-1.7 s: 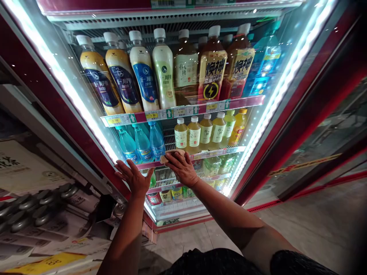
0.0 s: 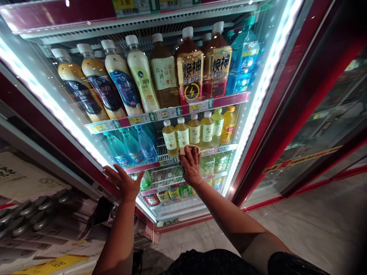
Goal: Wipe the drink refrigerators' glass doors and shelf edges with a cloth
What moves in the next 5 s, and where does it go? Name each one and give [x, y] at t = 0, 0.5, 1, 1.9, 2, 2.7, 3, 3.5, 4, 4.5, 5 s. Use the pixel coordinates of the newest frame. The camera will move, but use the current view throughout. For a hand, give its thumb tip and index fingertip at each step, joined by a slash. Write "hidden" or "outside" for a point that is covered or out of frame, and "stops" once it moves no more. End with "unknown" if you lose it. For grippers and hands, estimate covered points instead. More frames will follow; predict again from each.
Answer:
beige wiping cloth: [190, 150] [188, 155] [208, 149] [215, 146] [207, 149] [218, 142] [224, 144] [229, 143] [232, 142] [246, 133] [244, 130]
left hand: [144, 170]/[113, 165] [144, 170]/[113, 165] [145, 170]/[113, 165] [145, 171]/[113, 166] [145, 171]/[113, 166] [168, 165]/[143, 155] [172, 164]/[144, 155] stops
right hand: [183, 163]/[178, 156] [185, 164]/[179, 158] [196, 158]/[195, 149] [206, 158]/[206, 148] [204, 160]/[200, 151] [210, 154]/[205, 145] [215, 155]/[211, 145] [221, 153]/[222, 143] [226, 151]/[224, 142] [236, 144]/[237, 133] [235, 142]/[234, 131]

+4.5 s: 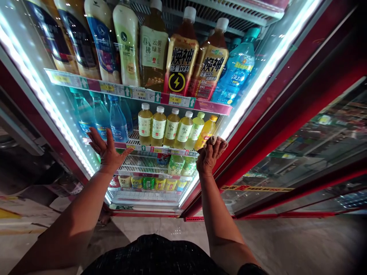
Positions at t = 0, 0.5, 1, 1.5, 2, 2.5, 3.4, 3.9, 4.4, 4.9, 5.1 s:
beige wiping cloth: [214, 144] [213, 139] [210, 142] [216, 141] [203, 138] [196, 140] [186, 136] [172, 138] [170, 138] [165, 133] [155, 136]
left hand: [134, 148]/[107, 128] [134, 148]/[107, 127] [134, 148]/[108, 128] [134, 148]/[110, 128] [131, 150]/[113, 130] [125, 152]/[117, 135] [112, 150]/[99, 134] unknown
right hand: [203, 151]/[207, 140] [202, 148]/[204, 137] [202, 148]/[204, 136] [203, 148]/[208, 137] [194, 146]/[197, 134] [187, 146]/[188, 135] [175, 144]/[176, 132] [166, 146]/[164, 134] [161, 144]/[159, 134] [155, 143]/[153, 133] [148, 144]/[145, 134]

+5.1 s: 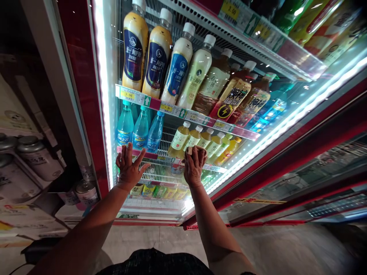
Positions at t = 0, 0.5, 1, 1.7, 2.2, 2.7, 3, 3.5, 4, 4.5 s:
beige wiping cloth: [196, 154] [194, 151] [187, 146] [170, 143] [162, 138] [148, 137] [142, 134] [125, 133] [123, 131] [129, 120]
left hand: [147, 164]/[145, 150] [146, 164]/[145, 151] [138, 161]/[137, 149] [132, 160]/[129, 145] [127, 160]/[129, 147] [122, 162]/[125, 147] [120, 161]/[116, 143] stops
right hand: [187, 160]/[186, 150] [182, 158]/[181, 148] [176, 155]/[174, 145] [160, 152]/[156, 144] [150, 148]/[146, 138] [138, 146]/[134, 137] [132, 146]/[127, 136] [120, 145]/[112, 136] [116, 142]/[106, 132] [119, 136]/[112, 125]

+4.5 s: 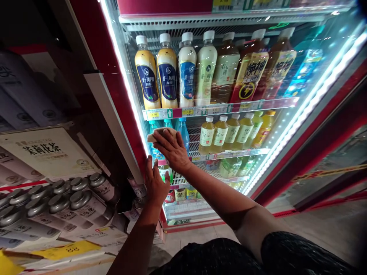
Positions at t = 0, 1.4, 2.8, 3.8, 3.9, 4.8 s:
beige wiping cloth: [162, 136] [192, 142] [226, 138] [248, 139] [246, 137] [260, 138]
left hand: [165, 171]/[157, 158] [180, 163]/[164, 151] [181, 163]/[173, 148] [194, 160]/[173, 147] [194, 160]/[172, 147] [196, 160]/[170, 148]
right hand: [159, 152]/[151, 145] [191, 153]/[183, 148] [220, 150]/[214, 143] [237, 150]/[233, 142] [237, 150]/[233, 141] [250, 147]/[253, 138]

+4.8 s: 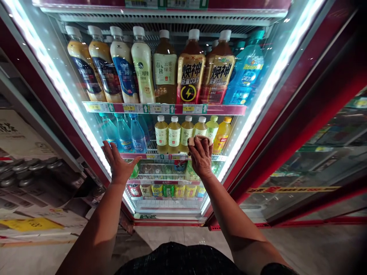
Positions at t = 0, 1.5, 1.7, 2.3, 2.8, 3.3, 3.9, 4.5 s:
beige wiping cloth: [200, 143] [228, 137] [240, 129] [240, 127] [245, 120] [229, 119] [217, 122] [203, 120]
left hand: [140, 156]/[112, 142] [140, 158]/[119, 142] [140, 158]/[119, 142] [141, 158]/[119, 142] [140, 156]/[120, 141] [142, 156]/[124, 137] [141, 156]/[126, 139] [136, 158]/[127, 142]
right hand: [193, 151]/[190, 141] [217, 145]/[220, 133] [225, 139]/[230, 125] [228, 133]/[233, 117] [228, 130]/[233, 115] [217, 130]/[221, 114] [205, 131]/[206, 119] [195, 130]/[196, 114]

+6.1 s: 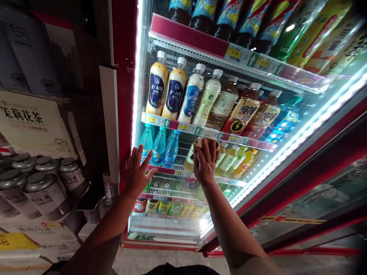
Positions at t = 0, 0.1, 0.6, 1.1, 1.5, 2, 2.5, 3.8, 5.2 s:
beige wiping cloth: [206, 147] [210, 145] [207, 138] [193, 143] [190, 142] [185, 134] [169, 137] [147, 123] [177, 128]
right hand: [196, 154]/[195, 143] [196, 152]/[195, 142] [194, 147]/[195, 136] [181, 150]/[179, 139] [178, 148]/[176, 138] [171, 145]/[170, 134] [160, 147]/[156, 137] [141, 138]/[131, 129] [171, 142]/[164, 133]

